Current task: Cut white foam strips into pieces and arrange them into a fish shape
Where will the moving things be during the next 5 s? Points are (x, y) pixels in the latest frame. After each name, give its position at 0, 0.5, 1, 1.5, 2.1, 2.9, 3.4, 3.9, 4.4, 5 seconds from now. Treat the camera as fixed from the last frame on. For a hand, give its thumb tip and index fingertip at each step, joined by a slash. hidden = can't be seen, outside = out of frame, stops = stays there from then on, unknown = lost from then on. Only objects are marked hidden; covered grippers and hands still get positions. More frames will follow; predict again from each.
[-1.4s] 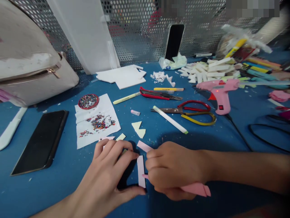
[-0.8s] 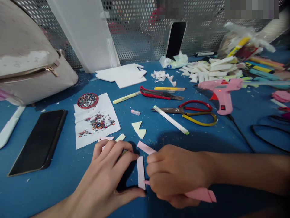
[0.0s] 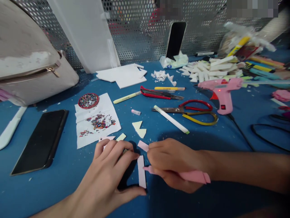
pink highlighter marker: (181, 174) (186, 182) (181, 170) (181, 175) (184, 188) (180, 176) (183, 187) (176, 167) (176, 165) (175, 173)
right hand: (157, 175)/(169, 181) (159, 184)/(168, 188) (164, 191)/(148, 172) (155, 168)/(164, 175) (157, 178)/(169, 187) (156, 175)/(165, 184) (157, 176)/(167, 185) (155, 161)/(169, 169) (154, 160)/(167, 167) (151, 168)/(159, 173)

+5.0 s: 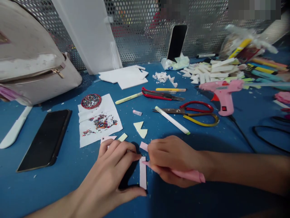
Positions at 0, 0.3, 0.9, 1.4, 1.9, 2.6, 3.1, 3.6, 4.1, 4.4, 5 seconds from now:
pink highlighter marker: (176, 172) (176, 176) (182, 191) (182, 188) (183, 191) (191, 176) (188, 165) (181, 153) (182, 160) (185, 172) (185, 157)
pale pink foam strip: (143, 173) (143, 172) (143, 172) (142, 171) (142, 171) (139, 163) (148, 180) (144, 169) (139, 166) (139, 167) (142, 167)
left hand: (149, 194)/(141, 160) (149, 193)/(140, 160) (149, 192)/(141, 160) (147, 184)/(140, 158) (147, 185)/(140, 160) (136, 171)/(138, 150) (151, 211)/(132, 170) (136, 171)/(135, 168) (145, 181)/(130, 174) (145, 184)/(129, 175) (139, 174)/(132, 168)
right hand: (152, 167)/(160, 173) (152, 173)/(157, 175) (155, 191)/(159, 188) (156, 192)/(158, 187) (157, 192)/(163, 190) (174, 186)/(158, 173) (163, 165)/(157, 162) (162, 154)/(155, 143) (160, 165)/(151, 160) (158, 163)/(152, 162) (166, 166)/(154, 145)

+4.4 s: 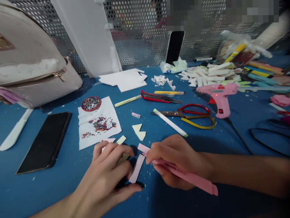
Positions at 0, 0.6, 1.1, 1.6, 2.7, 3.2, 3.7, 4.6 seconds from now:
pink highlighter marker: (181, 174) (181, 159) (174, 152) (174, 156) (174, 153) (172, 151) stops
left hand: (142, 186)/(127, 178) (137, 176)/(130, 170) (130, 165)/(129, 166) (127, 164)/(126, 167) stops
right hand: (156, 165)/(149, 164) (163, 168)/(152, 147) (154, 151)/(165, 155) (154, 154)/(164, 157) (154, 152)/(166, 157) (153, 150)/(166, 156) (153, 149)/(167, 157) (152, 144)/(165, 155)

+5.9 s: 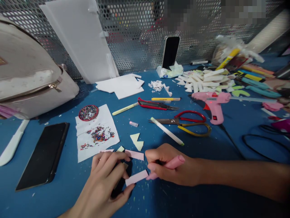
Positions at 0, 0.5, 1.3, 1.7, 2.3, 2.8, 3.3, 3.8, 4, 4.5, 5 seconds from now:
pink highlighter marker: (167, 167) (166, 167) (164, 168) (163, 167) (165, 167) (164, 165) (166, 166) (166, 163) (166, 163) (169, 155) (164, 161)
pale pink foam strip: (136, 177) (137, 177) (136, 178) (137, 178) (137, 178) (137, 178) (137, 178) (137, 178) (137, 178) (141, 185) (140, 183)
left hand: (126, 176)/(125, 179) (126, 176)/(126, 179) (126, 177)/(126, 179) (126, 177)/(126, 179) (126, 177)/(126, 179) (126, 178)/(126, 180) (126, 177)/(125, 179) (126, 176)/(125, 179) (126, 176)/(126, 179) (134, 186)/(134, 176) (127, 180)/(131, 179)
right hand: (148, 167)/(161, 171) (146, 170)/(158, 172) (147, 174)/(156, 174) (146, 175)/(156, 174) (146, 171)/(158, 172) (146, 169)/(158, 172) (146, 167)/(158, 170) (146, 163)/(159, 169) (146, 163)/(159, 169) (153, 148)/(156, 158) (150, 168)/(142, 161)

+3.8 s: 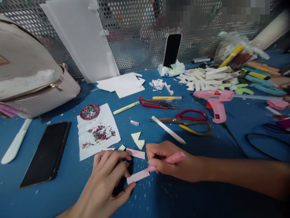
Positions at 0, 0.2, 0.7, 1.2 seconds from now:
pink highlighter marker: (167, 162) (167, 161) (170, 154) (166, 160)
pale pink foam strip: (138, 176) (138, 176) (142, 183) (141, 182)
left hand: (127, 174)/(127, 177) (127, 174)/(127, 178) (135, 185)/(135, 175) (129, 178)/(132, 177)
right hand: (147, 162)/(160, 168) (147, 162)/(161, 168) (154, 147)/(157, 157) (151, 167)/(143, 159)

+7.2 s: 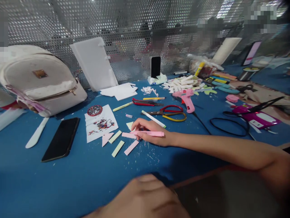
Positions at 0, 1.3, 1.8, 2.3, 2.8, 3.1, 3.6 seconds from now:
left hand: (164, 215)/(167, 209) (132, 149)/(127, 149) stops
right hand: (136, 135)/(133, 131) (136, 133)/(147, 137) (136, 135)/(149, 136) (136, 135)/(148, 138) (136, 135)/(147, 139) (136, 138)/(147, 138) (136, 139)/(146, 141)

